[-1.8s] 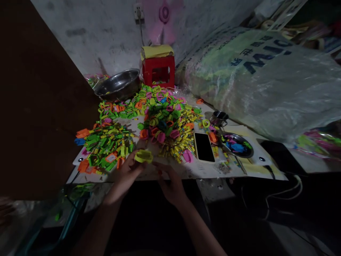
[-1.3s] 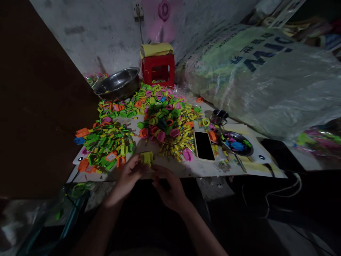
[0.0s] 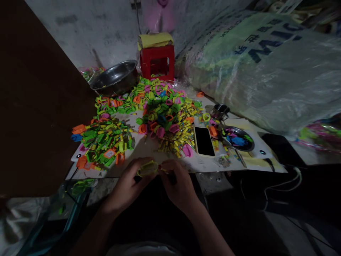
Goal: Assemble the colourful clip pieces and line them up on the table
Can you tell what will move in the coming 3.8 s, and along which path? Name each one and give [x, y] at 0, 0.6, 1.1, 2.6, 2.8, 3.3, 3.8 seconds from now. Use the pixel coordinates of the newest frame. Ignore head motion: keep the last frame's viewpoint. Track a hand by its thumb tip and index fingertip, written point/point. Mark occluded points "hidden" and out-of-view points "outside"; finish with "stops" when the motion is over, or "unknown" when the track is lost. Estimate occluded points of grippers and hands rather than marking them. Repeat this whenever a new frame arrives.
yellow-green plastic clip shell: [148, 169] [121, 153] hidden hidden hidden hidden hidden
left hand: [152, 172]/[152, 159] [127, 155]/[126, 148] unknown
right hand: [162, 170]/[161, 171] [149, 165]/[153, 152] [157, 155]/[156, 149] [160, 171]/[155, 161] [165, 168]/[162, 158] [164, 168]/[162, 164] [157, 171]/[156, 163]

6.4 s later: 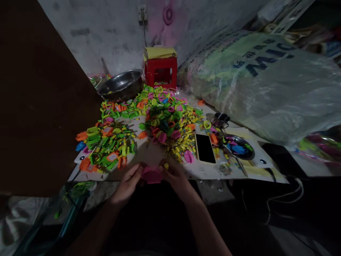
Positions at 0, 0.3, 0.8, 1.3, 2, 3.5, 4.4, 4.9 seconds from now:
pink plastic clip shell: [152, 174] [149, 182] [148, 182] [147, 185] [148, 195] [138, 176] [106, 150] [86, 131]
small yellow clip pin: [166, 166] [164, 176] [161, 179] [158, 182] [159, 186] [149, 174] hidden hidden
left hand: [142, 165]/[145, 174] [142, 171]/[138, 181] [144, 176]/[139, 182] [150, 190]/[144, 193] [147, 199]/[151, 197] [145, 181]/[144, 166] [112, 149]/[109, 144] [93, 132]/[80, 124]
right hand: [158, 166]/[161, 171] [153, 177]/[157, 186] [150, 182]/[157, 184] [151, 186]/[149, 188] [149, 191]/[147, 195] [154, 176]/[151, 175] [158, 168]/[159, 159] [168, 163]/[167, 162]

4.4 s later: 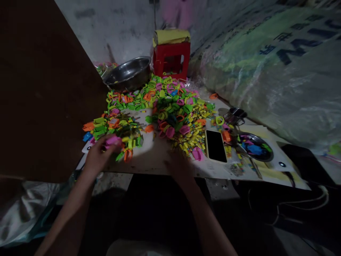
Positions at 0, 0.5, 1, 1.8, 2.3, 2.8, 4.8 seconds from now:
pink plastic clip shell: [112, 142] [92, 122] [94, 117] stops
orange plastic clip shell: [149, 129] [149, 129] [151, 126] [150, 158] [150, 169] [145, 175] [116, 122]
left hand: [119, 141]/[115, 136] [99, 123]/[86, 113] [151, 126]/[149, 125] [147, 156]/[151, 151] [160, 175]/[157, 162] [155, 181]/[154, 166] unknown
right hand: [165, 163]/[166, 154] [175, 159]/[174, 157] [175, 155]/[173, 149] [167, 167]/[159, 162] [166, 170]/[166, 167] [162, 175]/[157, 173] [157, 158]/[156, 151]

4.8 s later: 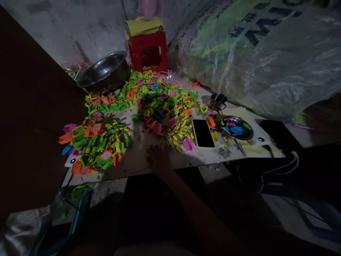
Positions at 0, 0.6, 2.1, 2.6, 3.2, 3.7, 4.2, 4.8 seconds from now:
pink plastic clip shell: [158, 128] [158, 128] [158, 128] [158, 128] [158, 128] [152, 134] [138, 160] [143, 172]
small yellow clip pin: hidden hidden hidden hidden [154, 158] [171, 151] [159, 164] [158, 172]
right hand: [148, 157]/[146, 151] [148, 158]/[147, 151] [148, 158]/[147, 151] [153, 153]/[150, 150] [151, 157]/[153, 156] [167, 150]/[172, 152] [158, 167]/[156, 162] [160, 172]/[157, 168]

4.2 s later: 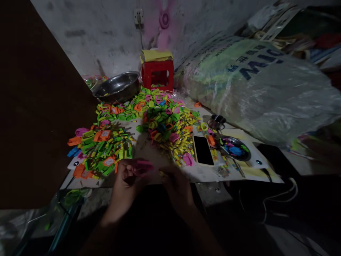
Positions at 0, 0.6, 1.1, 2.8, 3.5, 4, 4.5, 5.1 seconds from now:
pink plastic clip shell: [143, 167] [147, 179] [142, 177] [113, 162] [77, 135] stops
pink plastic clip shell: hidden hidden hidden hidden hidden [150, 143] [140, 167] [136, 174]
left hand: [149, 175]/[137, 167] [153, 183]/[150, 168] [150, 182]/[141, 162] [119, 160]/[117, 166] [137, 136]/[137, 132] [148, 143]/[148, 143] [141, 165]/[144, 164] [142, 176]/[141, 166]
right hand: [161, 176]/[159, 171] [163, 180]/[160, 176] [159, 181]/[156, 179] [152, 168]/[157, 156] [157, 165]/[155, 164] [158, 166]/[154, 164] [155, 162]/[154, 159] [158, 166]/[158, 164]

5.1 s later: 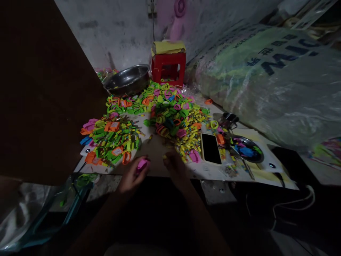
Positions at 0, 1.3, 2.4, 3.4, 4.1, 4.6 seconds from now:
pink plastic clip shell: [142, 165] [141, 178] [94, 124] stops
small yellow clip pin: hidden hidden hidden [164, 158] [164, 159] [179, 158]
left hand: [148, 167]/[147, 158] [148, 181]/[149, 168] [101, 123]/[92, 115] [164, 126]/[163, 123] [160, 139]/[159, 133] [160, 153]/[162, 143]
right hand: [164, 159]/[164, 157] [155, 177]/[152, 177] [171, 162]/[172, 162] [166, 161]/[164, 160] [168, 161]/[165, 154] [177, 159]/[174, 155]

